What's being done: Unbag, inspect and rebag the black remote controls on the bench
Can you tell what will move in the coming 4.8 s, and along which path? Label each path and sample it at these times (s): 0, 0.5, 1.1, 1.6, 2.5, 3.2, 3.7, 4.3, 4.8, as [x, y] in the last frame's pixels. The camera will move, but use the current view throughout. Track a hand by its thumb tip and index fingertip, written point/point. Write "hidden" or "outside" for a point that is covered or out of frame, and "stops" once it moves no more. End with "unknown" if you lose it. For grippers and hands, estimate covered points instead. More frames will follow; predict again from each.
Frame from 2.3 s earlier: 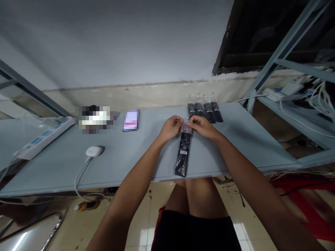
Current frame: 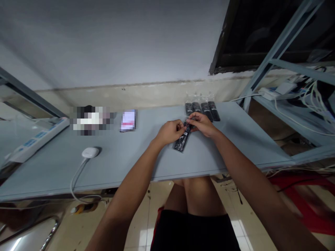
black remote control in clear bag: [183, 137] [183, 137] [183, 129] [179, 122] [180, 110] hidden hidden [176, 111] [176, 111]
black remote control: [214, 112] [214, 112] [214, 112] [213, 109] [212, 106] [181, 111] [185, 110] [180, 129] [193, 145]
clear plastic bag: [213, 109] [213, 109] [213, 109] [212, 106] [211, 105] [184, 111] [186, 112] [169, 128] [156, 145]
left hand: [185, 129]/[183, 131] [187, 129]/[183, 131] [188, 130]/[185, 121] [177, 128]/[181, 117] [180, 109]/[181, 104] [178, 115]/[171, 107] [170, 88]/[170, 89] [176, 135]/[180, 115] [171, 147]/[176, 140]
right hand: [186, 121]/[190, 119] [186, 119]/[191, 117] [188, 118]/[187, 118] [209, 110]/[209, 107] [213, 109]/[216, 103] [195, 110]/[195, 112] [198, 110]/[191, 114] [187, 130]/[183, 125] [199, 149]/[199, 146]

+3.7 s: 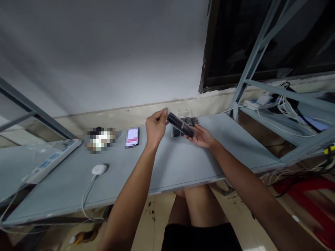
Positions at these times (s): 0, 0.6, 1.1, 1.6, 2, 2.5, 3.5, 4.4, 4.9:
black remote control: [181, 125] [179, 141] [191, 154] [214, 139] [200, 131] [183, 130] [177, 131] stops
clear plastic bag: [182, 127] [168, 141] [158, 157] [163, 157] [164, 147] [165, 143] stops
left hand: [167, 110]/[168, 110] [176, 147]/[178, 129] [173, 159]/[177, 151] [182, 157]/[185, 148] [184, 149]/[186, 139] [179, 136]/[182, 129] [167, 138]/[169, 131] stops
right hand: [192, 124]/[187, 128] [186, 142]/[182, 138] [197, 157]/[197, 155] [212, 137]/[213, 135] [197, 140]/[197, 137] [182, 133]/[181, 132] [186, 136]/[187, 126] stops

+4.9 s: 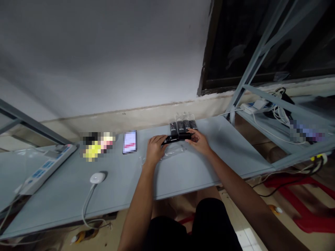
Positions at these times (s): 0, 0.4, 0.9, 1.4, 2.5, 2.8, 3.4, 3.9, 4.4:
black remote control: [177, 138] [178, 141] [182, 143] [184, 132] [184, 135] [183, 137] [179, 156] [178, 174] [178, 171]
clear plastic bag: [164, 155] [164, 155] [164, 155] [166, 154] [160, 158] [167, 161] [178, 168] [178, 171] [178, 167]
left hand: [168, 143]/[168, 136] [172, 145]/[173, 137] [179, 148]/[182, 142] [182, 151]/[180, 140] [180, 146]/[177, 138] [179, 142]/[177, 138] [179, 143]/[176, 147] [181, 142]/[179, 146] [179, 141]/[176, 144]
right hand: [186, 140]/[187, 130] [186, 137]/[185, 138] [184, 140]/[190, 141] [189, 137]/[187, 131] [180, 140]/[196, 124] [181, 140]/[192, 124] [181, 143]/[181, 139] [180, 148]/[182, 154] [182, 141]/[184, 143]

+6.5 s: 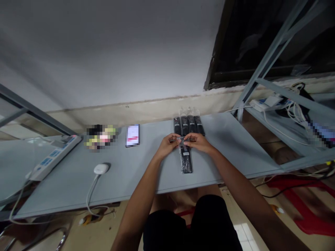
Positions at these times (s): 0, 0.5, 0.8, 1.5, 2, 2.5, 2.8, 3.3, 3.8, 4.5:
black remote control: [186, 158] [205, 130] [206, 125] [208, 123] stops
clear plastic bag: [186, 156] [205, 130] [206, 125] [208, 123] stops
black remote control: [199, 125] [199, 125] [199, 125] [194, 128] [192, 125] [171, 131] [181, 130] [185, 135] [192, 143] hidden
clear plastic bag: [199, 123] [199, 123] [199, 123] [195, 126] [195, 124] [178, 131] [182, 132] [177, 133] [174, 143] [170, 144]
left hand: [183, 140]/[180, 138] [180, 137]/[179, 137] [180, 137]/[180, 137] [180, 137]/[180, 138] [183, 139]/[181, 138] [164, 128]/[162, 124] [164, 122]/[164, 123] [150, 119]/[148, 118] [179, 148]/[184, 138] [181, 149]/[182, 141]
right hand: [184, 144]/[184, 141] [207, 122]/[207, 118] [208, 119]/[207, 115] [195, 124]/[197, 122] [194, 119]/[195, 120] [194, 127]/[193, 128] [193, 132]/[189, 133] [191, 139]/[187, 135] [192, 145]/[185, 140] [207, 126]/[205, 125]

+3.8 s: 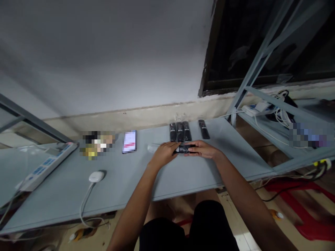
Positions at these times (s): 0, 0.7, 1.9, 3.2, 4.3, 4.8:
black remote control: [184, 149] [205, 138] [179, 141] [175, 141] stops
clear plastic bag: [170, 149] [166, 150] [170, 156] stops
left hand: [176, 154]/[181, 144] [177, 155]/[178, 147] [172, 146]/[177, 138] [163, 146]/[166, 139] stops
right hand: [188, 150]/[182, 146] [201, 131]/[200, 131] [180, 143]/[181, 139] [182, 144]/[182, 135] [185, 143]/[185, 130] [185, 143]/[184, 130]

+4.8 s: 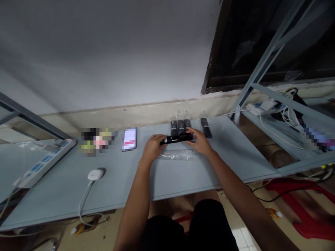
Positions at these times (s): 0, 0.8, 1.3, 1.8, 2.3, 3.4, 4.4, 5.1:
black remote control: [177, 139] [176, 139] [175, 138] [179, 142] [182, 144] [192, 133] [186, 137] [181, 145]
clear plastic bag: [171, 155] [171, 155] [171, 155] [171, 155] [171, 155] [159, 149] [167, 165] [176, 177]
left hand: [164, 144]/[168, 137] [164, 144]/[168, 137] [165, 144]/[168, 137] [173, 147]/[178, 139] [178, 147]/[183, 140] [174, 149]/[175, 141] [179, 148]/[179, 140] [179, 146]/[176, 148]
right hand: [187, 141]/[186, 128] [187, 141]/[186, 129] [186, 136]/[185, 134] [184, 137]/[184, 141] [182, 144]/[187, 144] [189, 136]/[206, 120] [183, 140]/[195, 122] [182, 146]/[183, 129]

